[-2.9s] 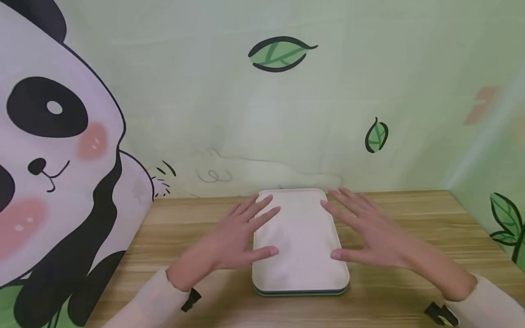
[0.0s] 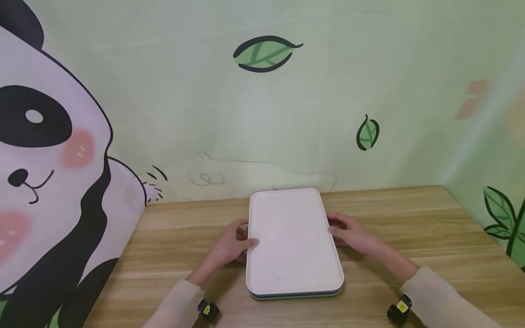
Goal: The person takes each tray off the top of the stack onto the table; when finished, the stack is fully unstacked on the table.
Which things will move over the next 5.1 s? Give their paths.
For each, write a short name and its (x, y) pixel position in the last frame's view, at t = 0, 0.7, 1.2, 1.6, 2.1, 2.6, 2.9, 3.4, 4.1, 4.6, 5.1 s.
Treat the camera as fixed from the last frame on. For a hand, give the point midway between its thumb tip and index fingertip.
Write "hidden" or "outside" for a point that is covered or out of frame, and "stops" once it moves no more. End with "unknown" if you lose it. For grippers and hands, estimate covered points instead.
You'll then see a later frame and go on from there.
white tray: (293, 239) (284, 237) (271, 231) (232, 221) (196, 230) (192, 244) (188, 245) (177, 245) (175, 247) stops
left hand: (252, 226) (245, 221) (234, 217) (199, 211) (167, 220) (165, 233) (161, 235) (149, 235) (145, 239) (172, 218) (235, 219)

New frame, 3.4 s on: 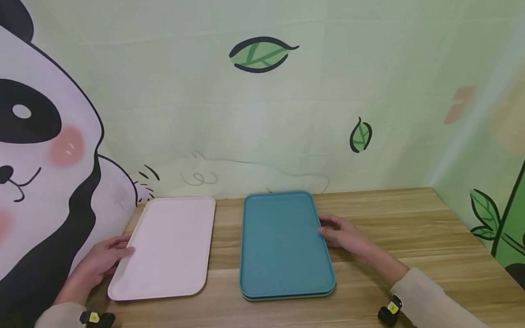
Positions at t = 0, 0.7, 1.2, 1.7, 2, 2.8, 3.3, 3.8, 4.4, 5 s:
teal tray: (285, 242) (285, 242) (285, 242) (285, 242) (285, 242) (260, 241) (249, 239) (248, 239) (247, 237) (246, 235)
light green tray: (289, 298) (289, 298) (289, 298) (289, 298) (289, 298) (260, 296) (250, 294) stops
left hand: (140, 236) (136, 241) (165, 219) (229, 220) (239, 225) (220, 227) (211, 227) stops

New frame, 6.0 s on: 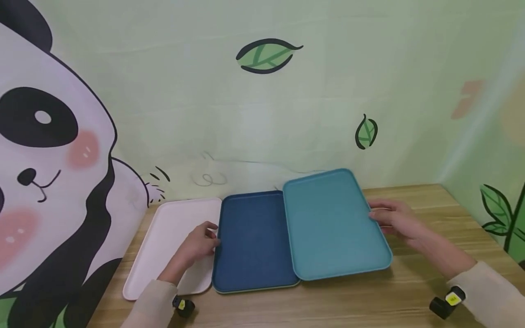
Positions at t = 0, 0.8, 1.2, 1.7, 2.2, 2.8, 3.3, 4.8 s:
teal tray: (334, 223) (339, 231) stops
dark blue tray: (255, 240) (255, 240) (255, 240) (255, 240) (255, 240) (256, 239) (256, 236) (335, 218)
right hand: (356, 206) (360, 214) (358, 218) (327, 211) (289, 223) (287, 227) (286, 220) (356, 201)

